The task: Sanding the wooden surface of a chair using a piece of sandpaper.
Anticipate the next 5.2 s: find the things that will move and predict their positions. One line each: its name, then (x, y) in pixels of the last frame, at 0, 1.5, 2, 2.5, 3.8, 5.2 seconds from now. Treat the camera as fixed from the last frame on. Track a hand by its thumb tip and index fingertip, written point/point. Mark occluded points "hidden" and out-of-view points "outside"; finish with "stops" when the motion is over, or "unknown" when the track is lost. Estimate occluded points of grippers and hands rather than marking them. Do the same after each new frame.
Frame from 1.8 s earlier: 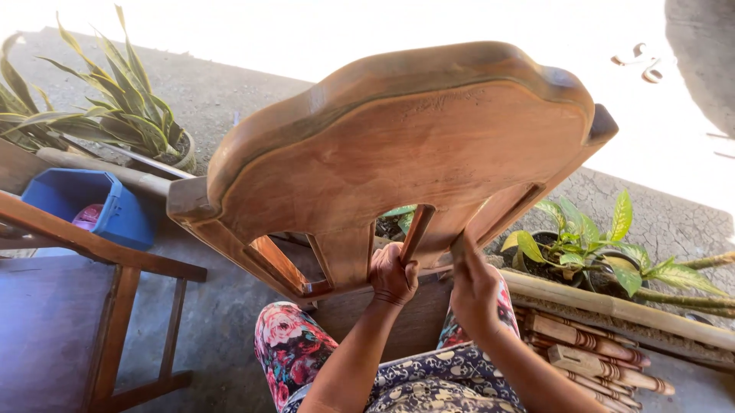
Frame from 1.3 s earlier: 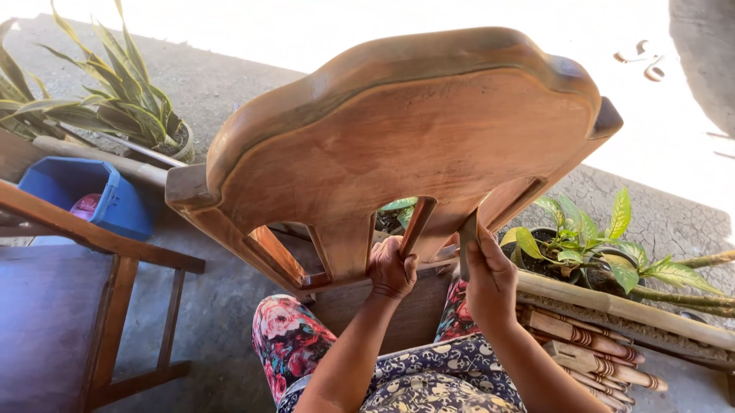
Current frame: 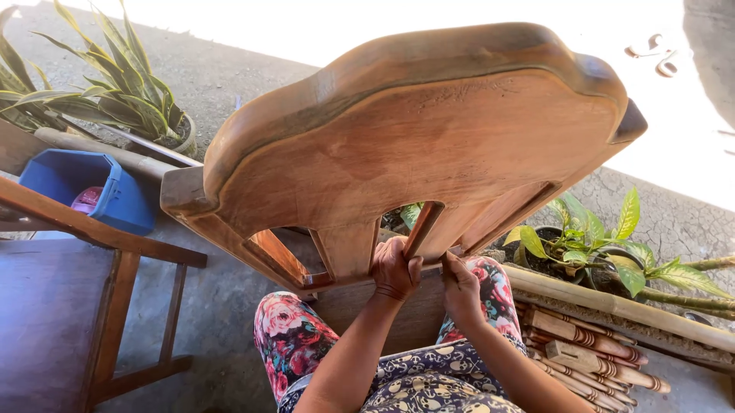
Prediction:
folded piece of sandpaper: (449, 259) (465, 285) (465, 256) (468, 240) (524, 228) (456, 259)
left hand: (420, 261)/(410, 252) (417, 272)/(405, 259) (416, 274)/(404, 262) (415, 272)/(405, 256) (415, 267)/(405, 253) (389, 307)/(395, 296)
right hand: (445, 268)/(440, 249) (462, 305)/(459, 293) (455, 262)/(458, 239) (461, 249)/(468, 226) (529, 225)/(529, 218) (454, 277)/(448, 268)

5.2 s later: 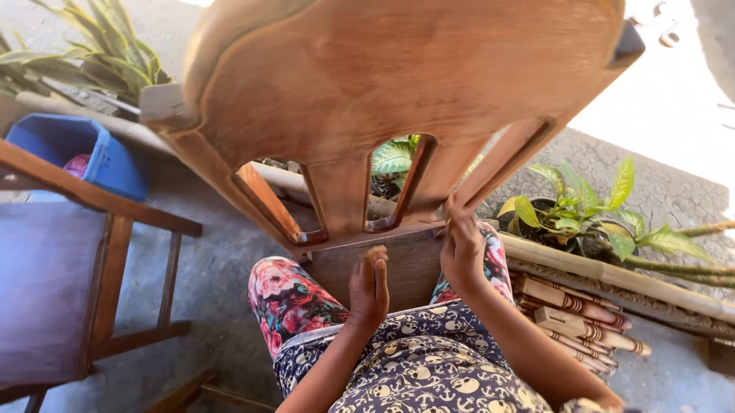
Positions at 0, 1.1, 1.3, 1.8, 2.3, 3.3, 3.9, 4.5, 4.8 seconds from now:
folded piece of sandpaper: (447, 211) (385, 223) (415, 203) (402, 214) (381, 231) (375, 209) (404, 176) (372, 225) (401, 206)
left hand: (382, 262)/(387, 251) (394, 239)/(384, 216) (407, 220)/(397, 196) (396, 236)/(390, 209) (388, 241)/(380, 220) (385, 225)/(374, 202) (401, 200)/(380, 169) (382, 239)/(372, 217) (406, 222)/(388, 201)
right hand: (445, 229)/(439, 219) (549, 165)/(542, 102) (551, 154)/(552, 102) (551, 155)/(552, 104) (564, 155)/(575, 113) (609, 153)/(601, 120) (579, 142)/(562, 126) (608, 152)/(600, 117) (583, 147)/(580, 107)

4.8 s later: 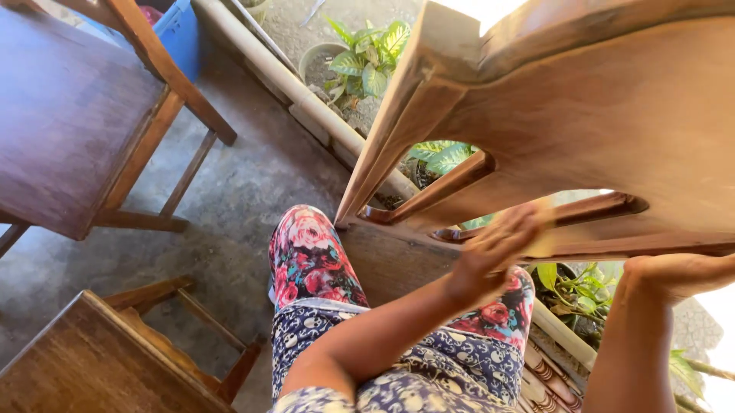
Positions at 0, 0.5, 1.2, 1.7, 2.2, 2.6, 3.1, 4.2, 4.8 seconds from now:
folded piece of sandpaper: (540, 229) (542, 249) (505, 215) (534, 230) (537, 215) (538, 213) (632, 211) (551, 246) (567, 272)
left hand: (524, 245)/(538, 221) (541, 248)/(559, 230) (503, 239)/(514, 213) (534, 243)/(537, 212) (533, 240)/(540, 209) (535, 233)/(537, 209) (629, 227)/(644, 191) (535, 254)/(544, 253) (440, 262)/(446, 246)
right hand: outside outside outside outside outside outside outside (665, 277)/(648, 257) (566, 297)/(562, 273)

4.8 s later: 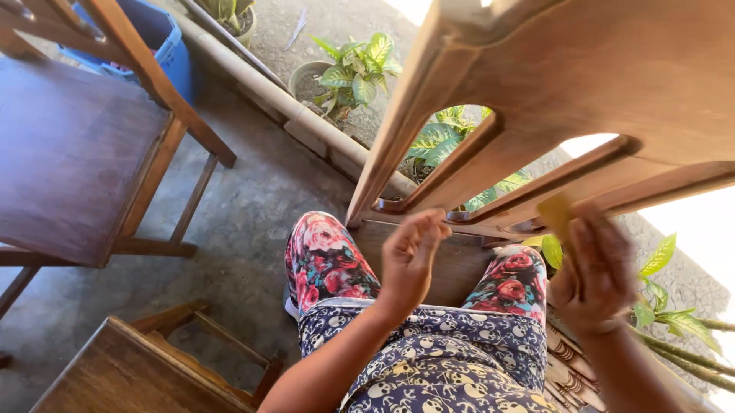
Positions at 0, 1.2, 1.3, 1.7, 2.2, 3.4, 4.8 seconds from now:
folded piece of sandpaper: (559, 220) (469, 221) (461, 214) (475, 211) (485, 202) (481, 208) (534, 165)
left hand: (442, 231)/(445, 215) (396, 145)/(399, 111) (398, 143)/(401, 108) (401, 141)/(406, 108) (404, 136)/(409, 104) (409, 136)/(415, 100) (407, 144)/(409, 112)
right hand: (563, 244)/(556, 222) (453, 217)/(453, 203) (456, 217)/(453, 201) (460, 206)/(455, 203) (479, 195)/(491, 170) (474, 195)/(474, 189) (516, 212)/(511, 181)

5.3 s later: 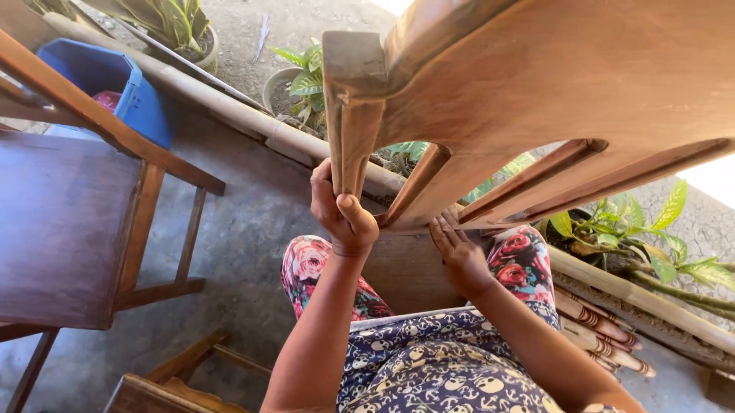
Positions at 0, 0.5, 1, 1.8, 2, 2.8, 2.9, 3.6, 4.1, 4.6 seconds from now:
folded piece of sandpaper: (452, 215) (474, 254) (479, 223) (511, 174) (506, 171) (464, 256) (373, 256) (384, 163) (393, 165) (384, 189)
left hand: (341, 203)/(348, 162) (362, 215)/(341, 192) (483, 230)/(492, 236) (509, 193)/(514, 157) (510, 190)/(507, 155) (461, 258)/(462, 236) (368, 266)/(365, 246) (396, 190)/(381, 167) (397, 198)/(385, 167) (395, 218)/(382, 185)
right hand: (440, 242)/(430, 216) (471, 259)/(469, 249) (479, 245)/(480, 237) (716, 131)/(636, 132) (718, 129)/(641, 130) (698, 147)/(667, 125) (694, 155)/(673, 123) (670, 158)/(641, 121) (675, 153)/(643, 116) (670, 154)/(643, 123)

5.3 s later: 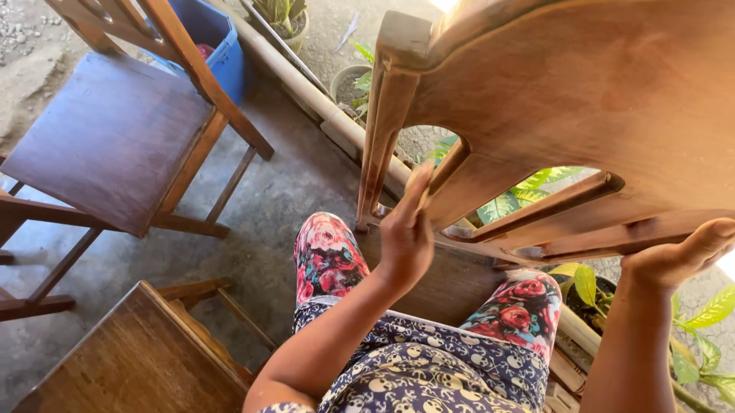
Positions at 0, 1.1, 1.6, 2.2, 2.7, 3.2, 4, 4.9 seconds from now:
folded piece of sandpaper: (424, 181) (447, 152) (401, 207) (408, 203) (402, 209) (403, 209) (436, 180) (458, 168)
left hand: (426, 212)/(424, 176) (439, 189)/(439, 151) (411, 221)/(409, 199) (410, 218)/(411, 201) (414, 227)/(412, 201) (418, 230)/(415, 198) (439, 210)/(439, 175) (452, 196)/(455, 163)
right hand: (731, 239)/outside outside (734, 231)/outside (734, 230)/outside outside outside outside outside

